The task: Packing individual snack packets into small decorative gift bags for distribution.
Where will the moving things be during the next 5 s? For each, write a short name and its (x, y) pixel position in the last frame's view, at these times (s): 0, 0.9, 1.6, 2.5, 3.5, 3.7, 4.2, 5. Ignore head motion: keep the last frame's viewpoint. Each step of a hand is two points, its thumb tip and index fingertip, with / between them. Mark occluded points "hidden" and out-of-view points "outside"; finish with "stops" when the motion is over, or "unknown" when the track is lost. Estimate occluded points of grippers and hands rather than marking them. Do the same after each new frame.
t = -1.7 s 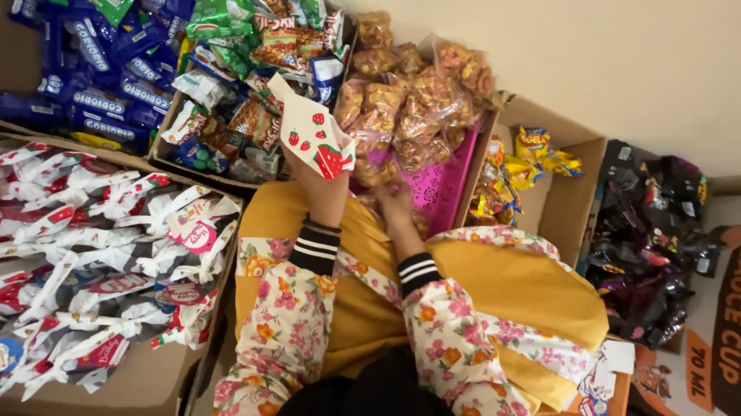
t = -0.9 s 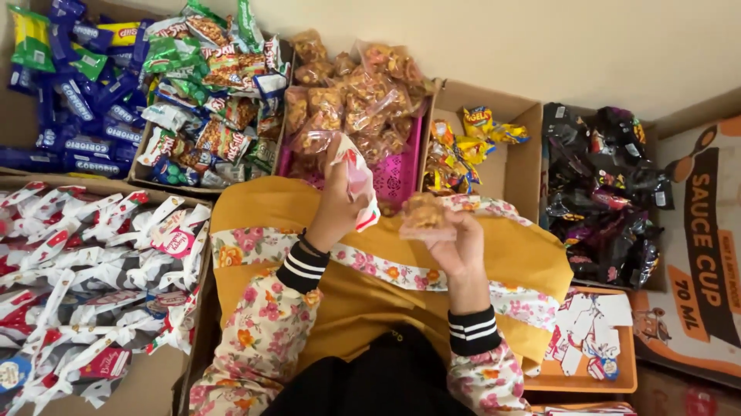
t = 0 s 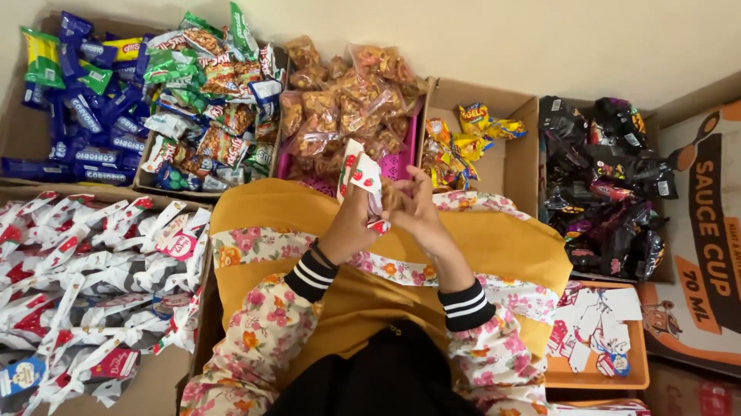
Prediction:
white strawberry-print gift bag: (364, 187) (384, 193) (373, 174) (370, 182) (373, 189) (382, 188) (361, 189) (328, 174)
green and white snack packet: hidden hidden hidden hidden (344, 154) (343, 176) (339, 197) (312, 173)
left hand: (379, 223)/(371, 173) (370, 232)/(391, 174) (363, 204)/(382, 158) (236, 138)/(219, 130) (346, 171)/(328, 149) (342, 191)/(327, 168) (351, 204)/(339, 190) (303, 186)/(277, 170)
right hand: (380, 214)/(407, 166) (383, 207)/(384, 213) (391, 202)/(408, 180) (402, 157)/(392, 164) (395, 163)/(390, 170) (408, 160)/(402, 170) (374, 181)/(367, 190) (388, 149)/(383, 153)

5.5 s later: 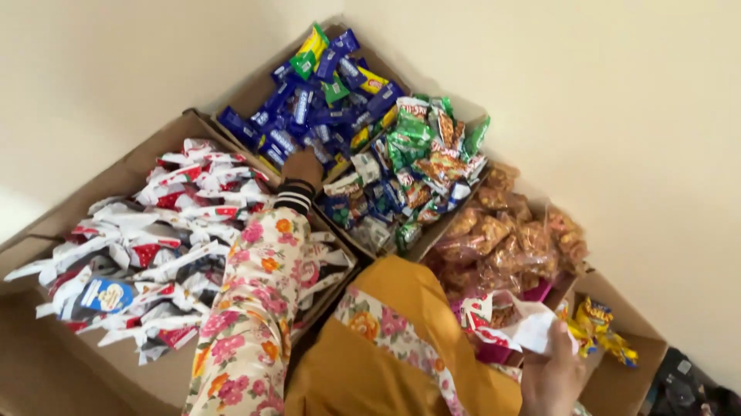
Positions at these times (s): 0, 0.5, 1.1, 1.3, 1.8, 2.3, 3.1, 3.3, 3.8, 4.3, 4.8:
white strawberry-print gift bag: (505, 321) (493, 303) (503, 352) (527, 389) outside outside outside outside outside outside outside
green and white snack packet: (500, 312) (488, 296) (496, 345) (509, 384) hidden hidden outside outside hidden hidden hidden
blue Goriorio cookie packet: hidden hidden (461, 301) (520, 370) outside outside hidden hidden hidden hidden hidden
left hand: (312, 163)/(308, 156) (326, 163)/(314, 145) (447, 318)/(453, 294) (481, 365)/(507, 358) outside outside outside outside outside outside outside
right hand: (564, 329)/(555, 320) (539, 315)/(531, 310) (556, 366)/(549, 364) (564, 397)/(557, 395) outside outside outside outside outside outside outside

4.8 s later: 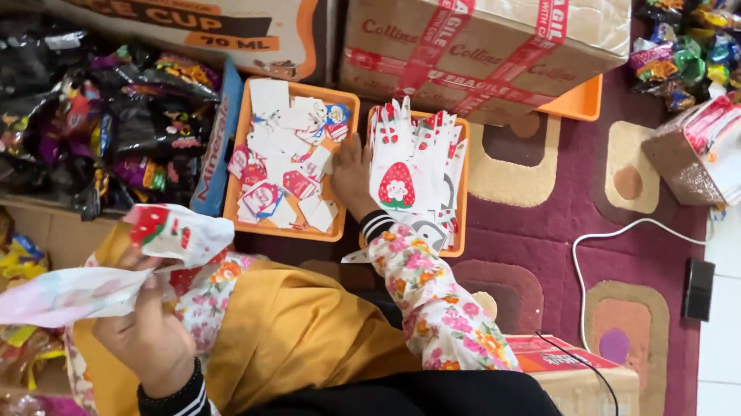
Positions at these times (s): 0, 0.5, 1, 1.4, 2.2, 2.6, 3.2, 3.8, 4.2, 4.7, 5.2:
white strawberry-print gift bag: (162, 261) (178, 256) (158, 312) (153, 349) (141, 347) (144, 334) (160, 337) (194, 354) (193, 376) (193, 382) outside
pink paper gift tag: hidden hidden hidden (261, 207) (282, 208) (276, 211) (241, 225) (187, 322) (184, 367) (195, 368) (190, 392)
left hand: (155, 283)/(143, 260) (178, 276)/(173, 253) (161, 315)/(160, 318) (156, 368)/(156, 352) (136, 362)/(139, 345) (137, 353)/(141, 335) (159, 358)/(154, 339) (209, 352)/(187, 338) (206, 359)/(199, 345) (205, 366)/(198, 352) (201, 395)/(170, 388)
right hand: (334, 168)/(337, 156) (338, 174)/(340, 166) (321, 156)/(315, 151) (258, 180)/(255, 170) (279, 190)/(275, 178) (268, 197)/(270, 193) (263, 197)/(262, 199) (199, 327)/(169, 294) (217, 341)/(156, 340) (220, 330)/(160, 333) (205, 378)/(159, 367)

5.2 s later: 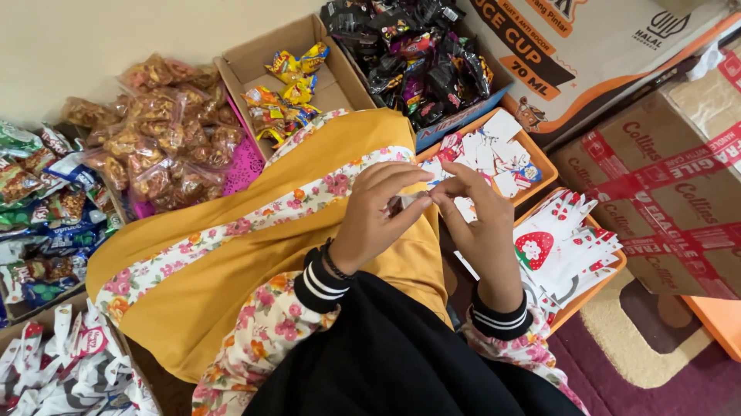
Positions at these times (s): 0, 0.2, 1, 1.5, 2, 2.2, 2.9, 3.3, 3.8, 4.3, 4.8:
white strawberry-print gift bag: (403, 205) (404, 205) (389, 216) (379, 210) (376, 203) (386, 204) (397, 211) (375, 222) (380, 208) (361, 198) (320, 181)
pink paper gift tag: (426, 193) (429, 195) (443, 189) (437, 180) (425, 172) hidden hidden hidden hidden hidden hidden
left hand: (432, 200)/(434, 177) (431, 199)/(432, 190) (353, 205)/(336, 158) (369, 204)/(379, 209) (345, 192)/(353, 191) (358, 203)/(369, 193) (389, 213)/(390, 210) (379, 209)/(387, 197) (352, 176)/(366, 175) (302, 169)/(312, 169) (351, 210)/(281, 150)
right hand: (434, 196)/(442, 161) (438, 196)/(448, 162) (449, 185)/(458, 156) (437, 178)/(460, 144) (413, 184)/(417, 180) (417, 181)/(436, 150) (417, 190)/(408, 180) (397, 207)/(389, 204) (429, 196)/(413, 194) (463, 184)/(445, 190) (356, 202)/(366, 179)

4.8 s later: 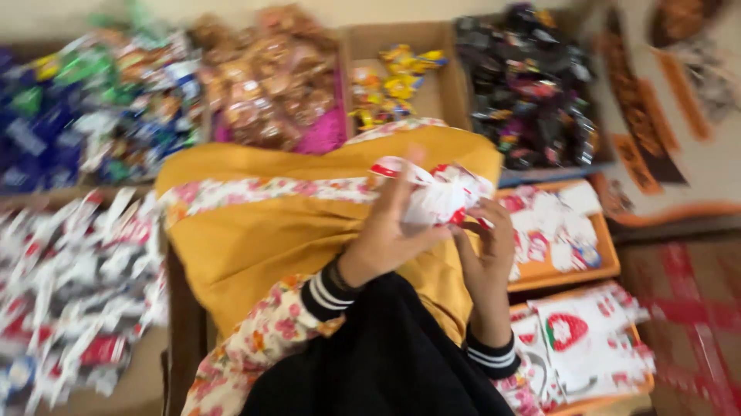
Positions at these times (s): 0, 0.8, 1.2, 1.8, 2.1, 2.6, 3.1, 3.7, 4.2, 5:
white strawberry-print gift bag: (438, 196) (86, 311) (119, 313) (131, 352) stops
pink paper gift tag: hidden (11, 316) (105, 339) stops
white strawberry-print gift bag: (570, 329) (570, 329) (570, 329) (570, 329) (570, 329) (570, 329) (592, 347) (518, 232) (424, 195) (377, 140)
left hand: (455, 237)/(420, 152) (88, 320)/(68, 318) (131, 325)/(106, 326) (301, 187)/(279, 155) (324, 214)/(320, 192) (326, 203)/(326, 186) (325, 206)/(322, 190) (392, 240)/(384, 201) (392, 186)/(382, 162) (364, 158)/(354, 145)

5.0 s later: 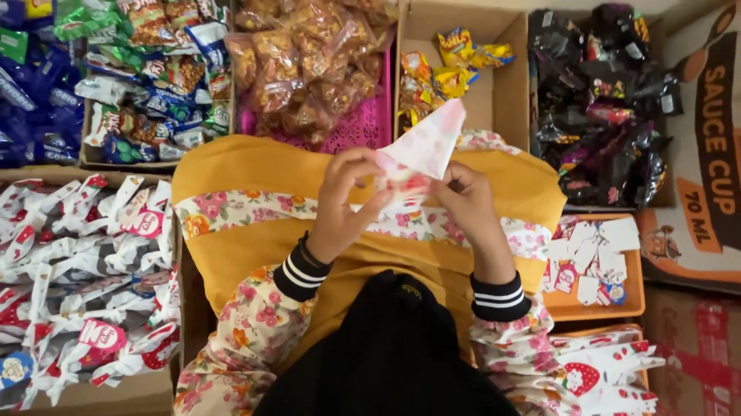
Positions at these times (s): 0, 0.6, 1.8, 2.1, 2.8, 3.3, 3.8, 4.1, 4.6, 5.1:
white strawberry-print gift bag: (412, 168) (364, 143) (260, 68) (291, 71) (326, 71) (317, 80) (341, 89) (348, 106) (351, 110) (363, 87)
clear packet of brown snacks: hidden hidden (370, 80) (343, 103) (341, 116) (323, 106) hidden hidden hidden hidden
left hand: (393, 189)/(384, 171) (357, 156)/(364, 137) (287, 107)/(261, 70) (310, 125)/(299, 79) (324, 136)/(341, 81) (318, 132)/(321, 67) (321, 135)/(334, 109) (350, 210)/(331, 148) (344, 169)/(352, 178) (334, 146)/(343, 132)
right hand: (432, 188)/(442, 200) (390, 146)/(397, 149) (380, 84)/(381, 84) (360, 104)/(361, 93) (341, 142)/(319, 120) (365, 94)/(361, 74) (372, 67)/(373, 71) (379, 64)/(382, 75) (385, 74)/(387, 73) (374, 87)/(373, 78)

